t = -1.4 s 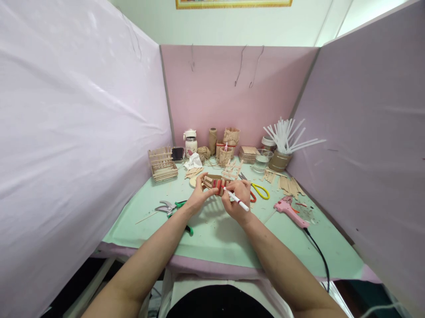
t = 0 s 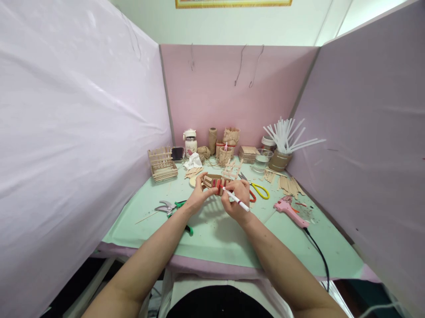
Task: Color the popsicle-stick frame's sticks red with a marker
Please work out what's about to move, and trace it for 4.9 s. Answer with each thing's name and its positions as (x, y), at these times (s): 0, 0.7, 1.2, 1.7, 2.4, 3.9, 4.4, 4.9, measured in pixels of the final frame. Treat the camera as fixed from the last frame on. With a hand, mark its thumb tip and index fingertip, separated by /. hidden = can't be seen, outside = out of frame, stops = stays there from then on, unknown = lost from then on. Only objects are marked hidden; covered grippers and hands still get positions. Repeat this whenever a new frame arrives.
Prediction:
right hand: (226, 190)/(225, 191) (227, 187)/(226, 189) (226, 189)/(226, 190) (225, 191)/(226, 194) (225, 192)/(226, 196) (224, 194)/(225, 198) stops

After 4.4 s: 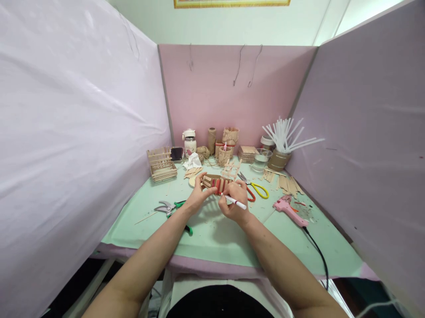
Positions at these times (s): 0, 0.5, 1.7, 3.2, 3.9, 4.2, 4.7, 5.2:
right hand: (223, 194)/(226, 198) (223, 195)/(226, 200) (226, 187)/(227, 189) (227, 187)/(227, 190) (228, 187)/(228, 189) (227, 188)/(227, 190) (224, 192)/(225, 196) (223, 194)/(225, 198)

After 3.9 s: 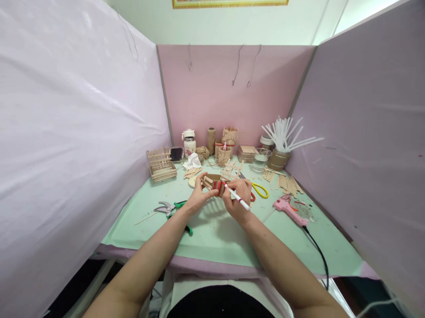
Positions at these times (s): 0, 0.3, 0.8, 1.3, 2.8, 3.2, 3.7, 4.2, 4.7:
white marker with red tip: (238, 198) (238, 199) (236, 201) (233, 201) (233, 206) (233, 203) stops
left hand: (217, 190)/(207, 173) (217, 189)/(207, 172) (216, 187)/(206, 172) (214, 185)/(206, 172) (211, 180)/(207, 175) (212, 182)/(208, 176) stops
right hand: (227, 187)/(228, 189) (227, 188)/(227, 190) (223, 192)/(225, 196) (222, 194)/(224, 198) (220, 195)/(221, 197) (221, 193)/(221, 195) stops

